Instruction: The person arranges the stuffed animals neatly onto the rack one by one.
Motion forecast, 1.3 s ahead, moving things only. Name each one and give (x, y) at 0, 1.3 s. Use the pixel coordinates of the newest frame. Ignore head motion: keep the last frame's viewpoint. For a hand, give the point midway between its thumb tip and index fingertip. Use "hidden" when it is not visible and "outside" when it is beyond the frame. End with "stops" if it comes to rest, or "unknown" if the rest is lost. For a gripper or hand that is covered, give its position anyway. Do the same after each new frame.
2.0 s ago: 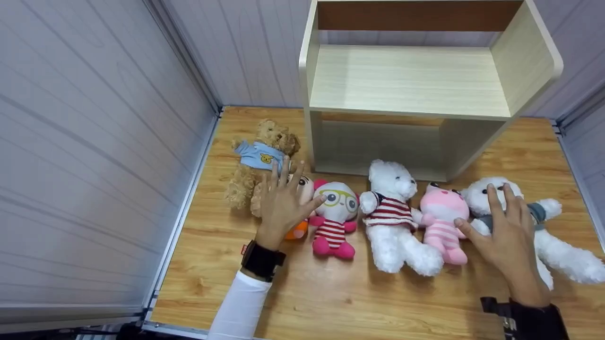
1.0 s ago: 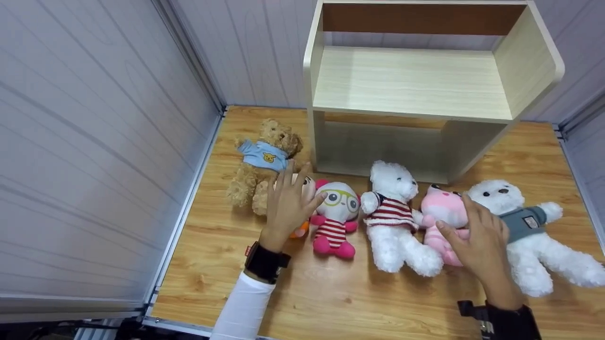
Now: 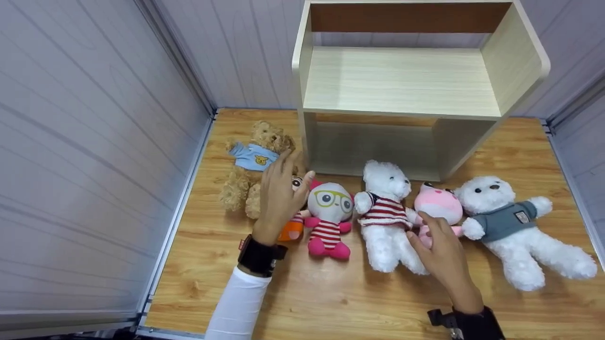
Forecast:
left hand: (303, 159) (297, 80)
right hand: (411, 222) (386, 233)

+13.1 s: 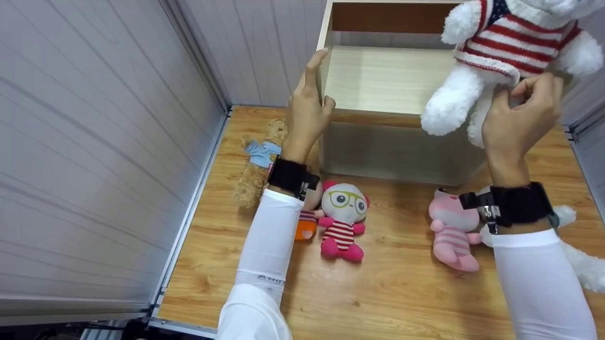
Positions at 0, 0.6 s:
left hand: (322, 73) (311, 65)

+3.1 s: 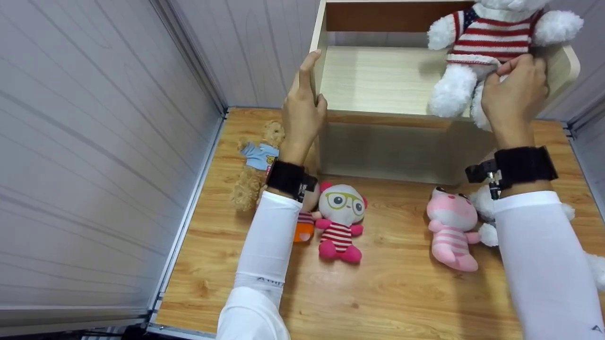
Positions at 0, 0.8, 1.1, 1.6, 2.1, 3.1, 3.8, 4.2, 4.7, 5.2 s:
right hand: (493, 73) (491, 76) (494, 84) (515, 101) (523, 130) (473, 177) (493, 187) (511, 194) (516, 196) (511, 195)

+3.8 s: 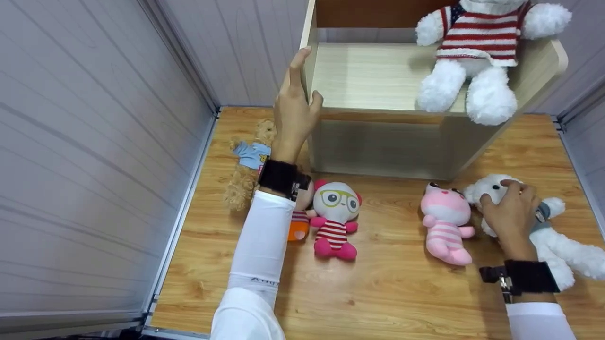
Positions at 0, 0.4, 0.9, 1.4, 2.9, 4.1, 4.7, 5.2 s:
right hand: (492, 187) (512, 194) (517, 196) (512, 196) (498, 198) (504, 201) (508, 201) (509, 201)

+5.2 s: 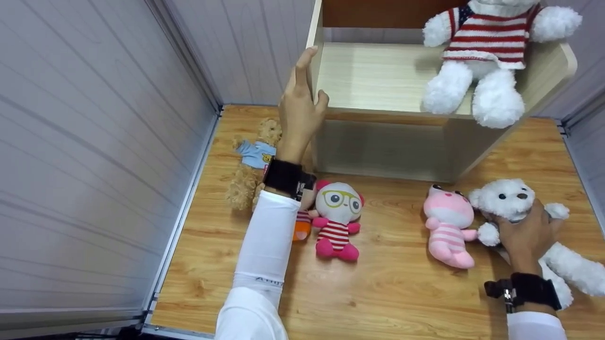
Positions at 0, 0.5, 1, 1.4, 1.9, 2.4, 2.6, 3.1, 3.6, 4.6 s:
white teddy bear in gray-green shirt: (523, 230) (527, 233) (535, 237) (532, 234) (511, 221) (470, 216) (450, 214) (415, 206) (394, 202) (419, 168)
right hand: (512, 205) (514, 207) (539, 212) (549, 202) (538, 190) (494, 187) (470, 185) (436, 177) (420, 178) (448, 149)

